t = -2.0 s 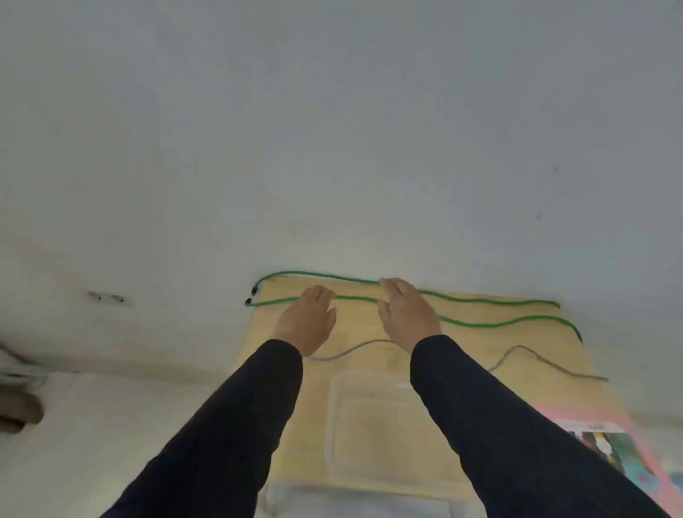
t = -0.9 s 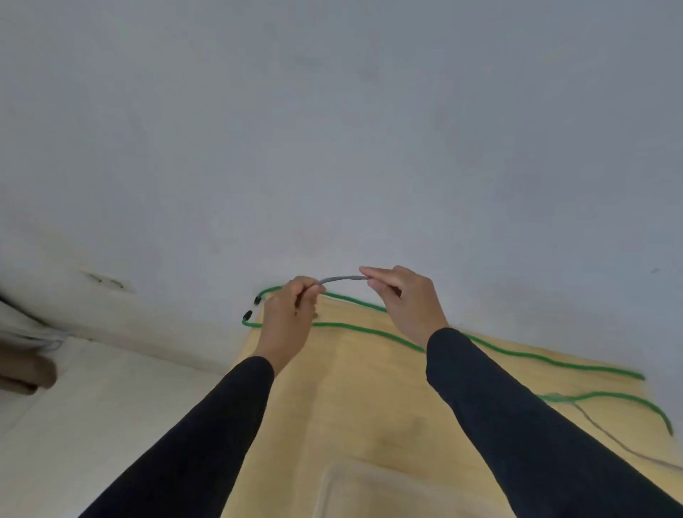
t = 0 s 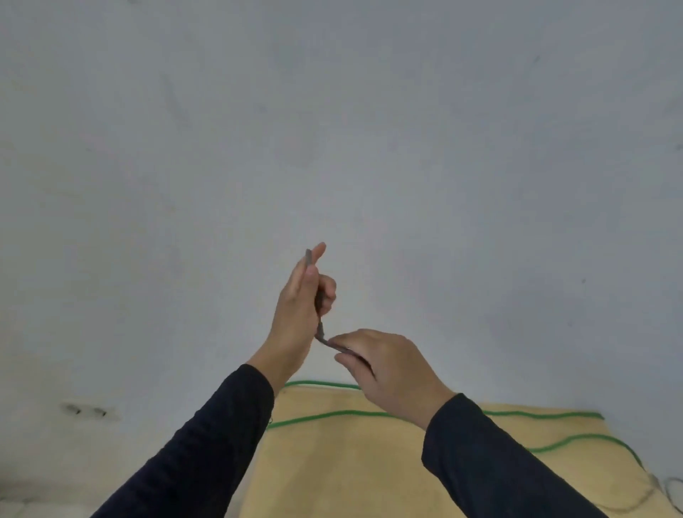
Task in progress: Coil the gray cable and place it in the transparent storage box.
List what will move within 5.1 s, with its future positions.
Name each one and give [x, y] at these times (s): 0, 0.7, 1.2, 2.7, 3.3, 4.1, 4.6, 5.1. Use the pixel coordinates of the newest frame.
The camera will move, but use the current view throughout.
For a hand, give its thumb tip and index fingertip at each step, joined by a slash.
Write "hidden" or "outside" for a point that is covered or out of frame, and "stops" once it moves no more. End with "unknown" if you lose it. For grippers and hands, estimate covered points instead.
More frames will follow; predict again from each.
gray cable: [329, 343] [390, 238] [421, 289] [404, 222] [425, 286] [452, 303] [452, 300] [435, 286]
left hand: [313, 261]/[329, 244] [351, 215]/[380, 195] [409, 288]/[441, 289] [367, 211]/[404, 193] [419, 273]/[438, 300] [411, 252]/[441, 250] [395, 248]/[431, 245] [370, 249]/[396, 237]
right hand: [337, 349]/[324, 339] [400, 303]/[384, 296] [430, 262]/[425, 255] [417, 276]/[402, 264] [435, 265]/[428, 257] [450, 253]/[430, 238] [444, 257]/[421, 239] [444, 263]/[430, 232]

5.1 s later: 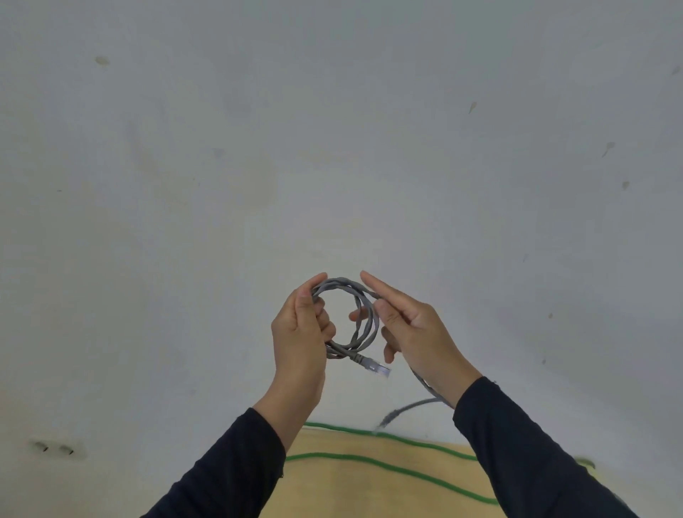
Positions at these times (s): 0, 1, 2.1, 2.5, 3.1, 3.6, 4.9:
gray cable: [361, 326] [375, 375] [338, 321] [344, 322] [368, 346] [358, 329] [343, 374]
left hand: [303, 288]/[329, 276] [340, 318]/[373, 341] [293, 280]/[319, 271] [306, 283]/[330, 273] [335, 306]/[360, 296] [325, 296]/[348, 285] [324, 313]/[351, 315]
right hand: [375, 302]/[360, 271] [340, 311]/[354, 320] [393, 312]/[373, 317] [364, 312]/[358, 315] [395, 293]/[387, 294] [364, 333]/[355, 331] [319, 317]/[328, 312]

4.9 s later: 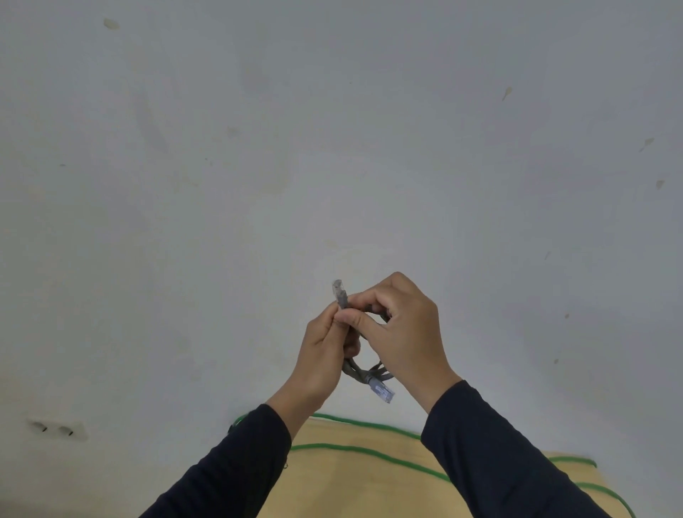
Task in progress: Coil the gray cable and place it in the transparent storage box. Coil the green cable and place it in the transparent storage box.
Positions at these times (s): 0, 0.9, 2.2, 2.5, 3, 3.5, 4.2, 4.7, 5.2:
gray cable: [363, 372] [352, 337] outside outside outside outside outside outside hidden
left hand: [342, 306]/[372, 310] [312, 308]/[332, 298] outside outside outside outside outside [228, 493]/[238, 462] [233, 463]/[249, 445]
right hand: [339, 311]/[349, 306] [359, 316]/[353, 303] outside outside outside outside outside [283, 462]/[282, 436] [286, 467]/[272, 442]

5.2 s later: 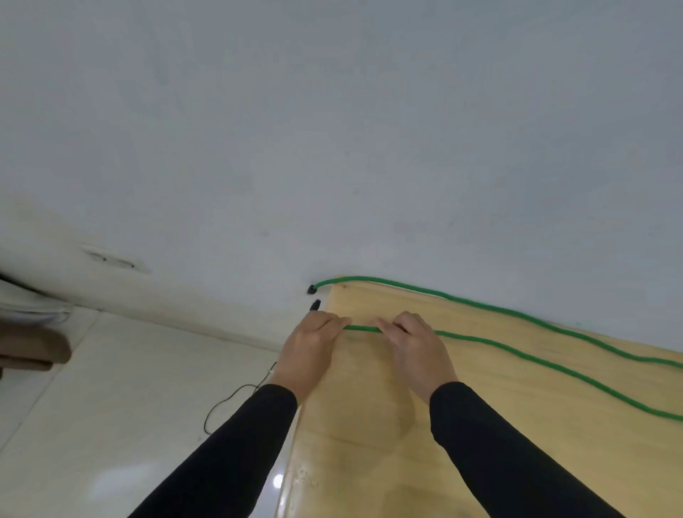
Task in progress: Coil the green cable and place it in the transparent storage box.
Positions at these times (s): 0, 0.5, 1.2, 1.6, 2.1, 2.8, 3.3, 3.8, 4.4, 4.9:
green cable: [518, 354] [432, 222] [539, 311] [606, 260] outside [673, 223] outside [607, 126] [658, 244] [621, 223]
left hand: [327, 337]/[345, 321] [408, 225]/[430, 258] outside outside unknown
right hand: [392, 349]/[374, 321] [512, 244]/[497, 215] outside unknown

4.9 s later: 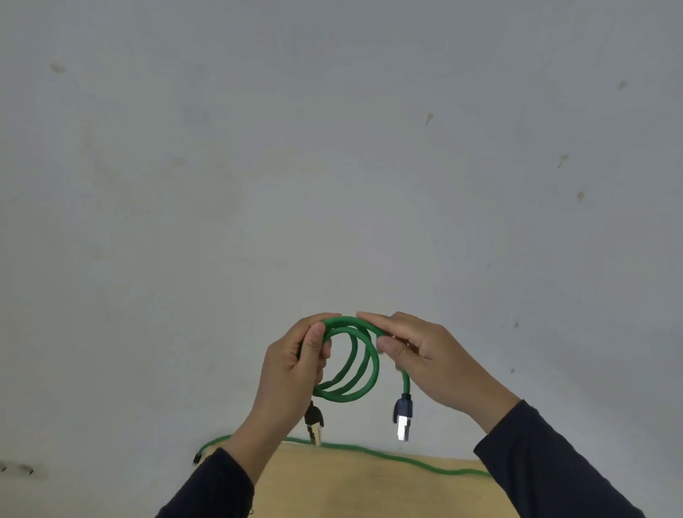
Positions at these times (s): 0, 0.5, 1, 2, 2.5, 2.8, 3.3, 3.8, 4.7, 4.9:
green cable: [352, 361] [365, 369] [364, 370] [379, 372] [360, 369] [356, 432] outside outside outside outside
left hand: [319, 324]/[347, 320] [340, 331]/[366, 324] [337, 331]/[363, 323] [352, 333]/[376, 325] [336, 330]/[357, 326] [342, 393]/[367, 389] outside outside outside outside
right hand: [379, 334]/[353, 310] [397, 319]/[383, 304] [394, 331]/[379, 319] [375, 353]/[370, 343] [366, 351]/[369, 317] [374, 398]/[360, 376] outside outside outside outside

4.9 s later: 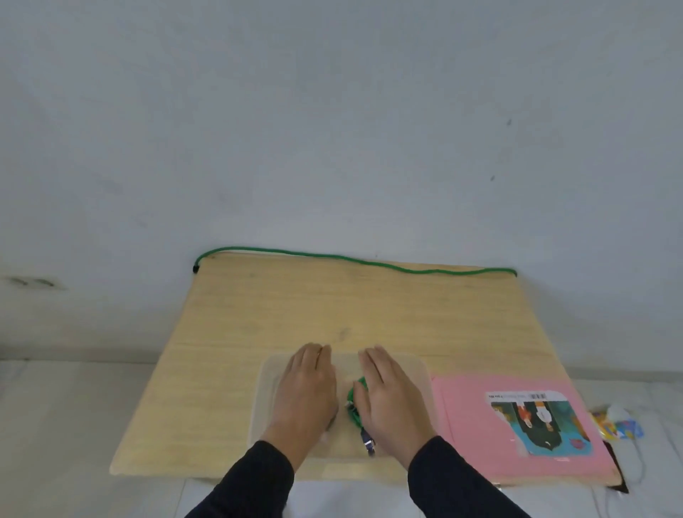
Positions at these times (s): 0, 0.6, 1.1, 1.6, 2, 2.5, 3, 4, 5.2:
green cable: [354, 260] [354, 260] [335, 265] [345, 248] [320, 164] [315, 211] [374, 154] [363, 155] [332, 134]
left hand: [329, 380]/[327, 358] [193, 272]/[195, 260] [211, 258]/[217, 250] [209, 198]/[216, 196] [251, 129]/[264, 131] [284, 84]/[311, 76] [350, 121]/[392, 140] [347, 108]/[383, 124] [317, 91]/[341, 107]
right hand: [359, 372]/[362, 358] [252, 273]/[254, 254] [252, 269]/[246, 250] [270, 207]/[254, 187] [323, 174]/[313, 149] [341, 223]/[324, 196] [392, 82]/[379, 81] [352, 107]/[345, 52] [304, 152]/[311, 155]

